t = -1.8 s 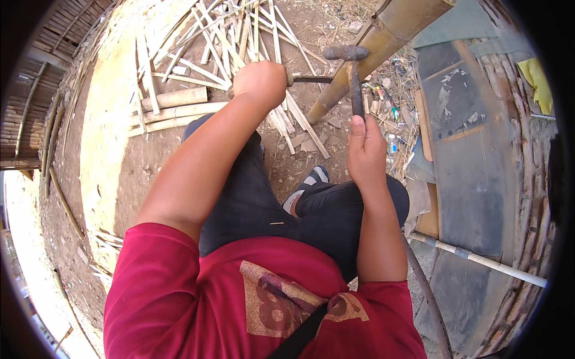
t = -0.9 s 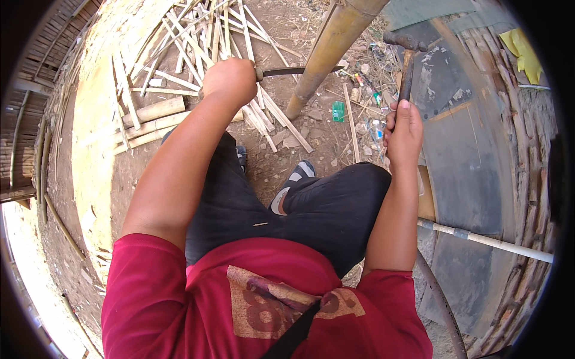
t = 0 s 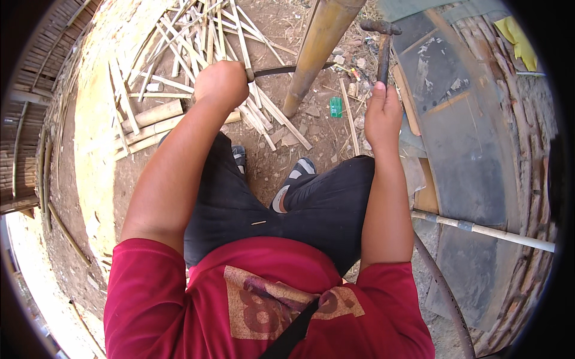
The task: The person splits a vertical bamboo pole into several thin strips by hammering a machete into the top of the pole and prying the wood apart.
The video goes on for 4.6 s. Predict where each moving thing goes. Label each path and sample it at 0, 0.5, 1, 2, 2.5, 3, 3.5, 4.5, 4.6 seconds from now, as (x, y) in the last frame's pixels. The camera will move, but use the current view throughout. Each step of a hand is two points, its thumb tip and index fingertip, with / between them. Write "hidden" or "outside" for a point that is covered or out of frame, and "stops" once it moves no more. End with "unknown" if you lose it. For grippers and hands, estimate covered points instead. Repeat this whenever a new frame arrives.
hammer with dark handle: (384, 60) (356, 85) (358, 74) (351, 85) (356, 83) (338, 108) (322, 63) (321, 64) (315, 75)
thick bamboo pole: (319, 47) (327, 46) (320, 43) (321, 44) (319, 37) (337, 36) (332, 37) (327, 38) (331, 35)
left hand: (235, 83)/(235, 80) (242, 81)/(237, 80) (237, 83)/(234, 81) (236, 83)/(235, 81) (235, 83)/(235, 81) (250, 88)/(241, 73) (247, 86)/(233, 80) (234, 85)/(233, 82) (238, 83)/(235, 81)
right hand: (372, 86)/(367, 99) (358, 98)/(358, 110) (358, 97)/(355, 110) (354, 97)/(355, 107) (355, 101)/(352, 112) (337, 137)/(324, 138) (322, 105)/(322, 105) (319, 104)/(318, 110) (311, 111)/(313, 119)

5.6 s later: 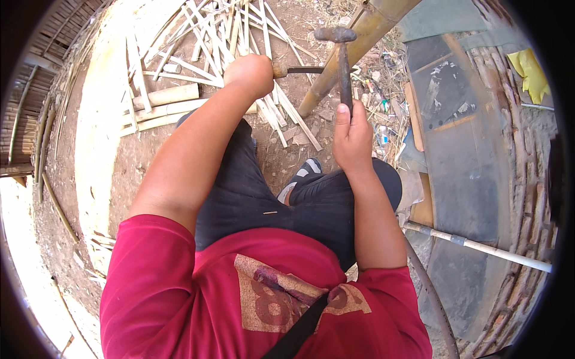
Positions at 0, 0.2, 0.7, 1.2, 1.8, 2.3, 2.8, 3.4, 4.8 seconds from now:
hammer with dark handle: (344, 72) (333, 77) (396, 107) (385, 74) (371, 87) (401, 71) (361, 90) (365, 89) (357, 92)
machete with wooden handle: (296, 70) (290, 71) (291, 72) (290, 71) (291, 74) stops
thick bamboo pole: (356, 45) (351, 43) (349, 46) (343, 49) (343, 50) (338, 50) (344, 48) (340, 55) (337, 53)
right hand: (336, 110)/(335, 115) (336, 108)/(335, 109) (399, 134)/(387, 144) (384, 100)/(381, 107) (376, 105)/(373, 113) (383, 99)/(376, 107) (367, 106)/(366, 114) (369, 102)/(367, 111) (357, 106)/(357, 116)

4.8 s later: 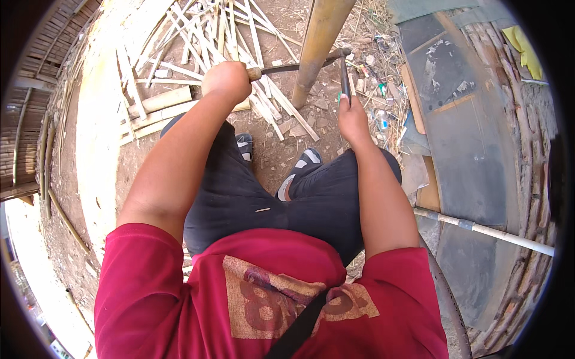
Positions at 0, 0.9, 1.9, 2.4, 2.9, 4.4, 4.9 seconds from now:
hammer with dark handle: (345, 77) (384, 79) (356, 38) (325, 54) (318, 27) (297, 50) (292, 36)
machete with wooden handle: (272, 70) (273, 41) (252, 45) (254, 45) (272, 35) (271, 42) (263, 42)
thick bamboo pole: (319, 39) (323, 27) (288, 22) (296, 21) (315, 16) (319, 15) (305, 17)
left hand: (240, 83)/(235, 81) (244, 46)/(237, 44) (220, 54)/(218, 50) (225, 54)/(221, 51) (238, 45)/(235, 44) (239, 53)/(239, 52) (236, 56)/(231, 55)
right hand: (346, 91)/(348, 101) (378, 99)/(368, 109) (349, 63)/(347, 73) (334, 69)/(334, 80) (322, 59)/(321, 68) (303, 67)/(306, 76) (294, 63)/(299, 69)

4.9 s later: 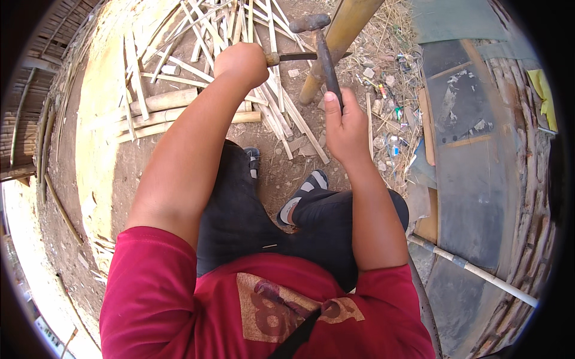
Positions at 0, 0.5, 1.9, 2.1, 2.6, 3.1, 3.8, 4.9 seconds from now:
hammer with dark handle: (327, 61) (322, 75) (323, 77) (353, 61) (439, 66) (395, 59) (384, 61) (363, 74)
machete with wooden handle: (289, 57) (292, 59) (289, 62) (293, 59) (284, 57) (283, 58) (281, 62) (280, 67)
right hand: (325, 95)/(328, 99) (328, 99)/(329, 106) (329, 100)/(329, 108) (341, 98)/(339, 106) (425, 92)/(410, 97) (383, 86)/(379, 96) (380, 85)/(375, 95) (367, 94)/(368, 102)

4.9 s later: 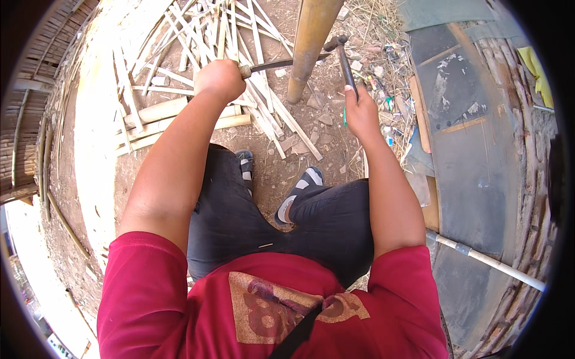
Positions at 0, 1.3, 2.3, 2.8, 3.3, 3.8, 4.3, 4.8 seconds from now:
hammer with dark handle: (346, 66) (343, 72) (341, 71) (350, 65) (434, 111) (326, 73) (332, 62) (337, 59)
machete with wooden handle: (262, 67) (264, 66) (263, 68) (259, 68) (290, 68) (288, 61) (279, 62) (278, 65)
thick bamboo pole: (312, 36) (311, 42) (308, 36) (307, 33) (367, 38) (345, 29) (335, 29) (341, 28)
left hand: (236, 79)/(232, 75) (234, 82)/(229, 76) (233, 81)/(230, 77) (232, 83)/(227, 79) (268, 86)/(256, 76) (260, 75)/(256, 68) (256, 77)/(250, 72) (257, 79)/(250, 77)
right hand: (351, 85)/(353, 94) (349, 83)/(351, 90) (346, 88)/(348, 99) (350, 87)/(351, 97) (418, 132)/(403, 137) (331, 97)/(335, 103) (333, 91)/(334, 101) (325, 93)/(329, 99)

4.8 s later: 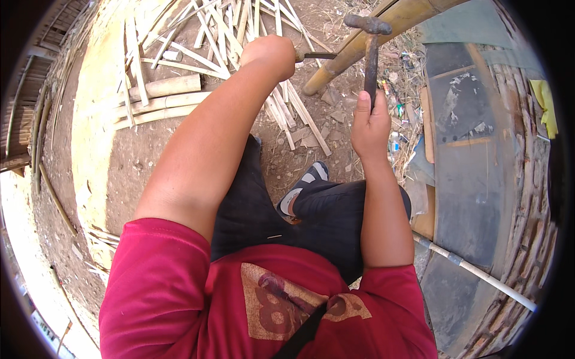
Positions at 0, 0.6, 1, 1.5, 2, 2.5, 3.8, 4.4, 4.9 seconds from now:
hammer with dark handle: (371, 61) (372, 57) (362, 65) (346, 76) (380, 65) (339, 78) hidden hidden hidden
machete with wooden handle: (312, 56) (313, 56) (313, 55) (311, 57) (311, 57) (304, 58) (311, 70) stops
thick bamboo pole: (376, 32) (396, 22) (401, 20) (391, 24) (394, 22) (385, 18) (422, 37) (420, 29) (427, 39)
right hand: (356, 92)/(356, 98) (358, 91)/(355, 96) (353, 96)/(351, 102) (348, 99)/(347, 106) (360, 96)/(356, 104) (341, 105)/(343, 110) unknown

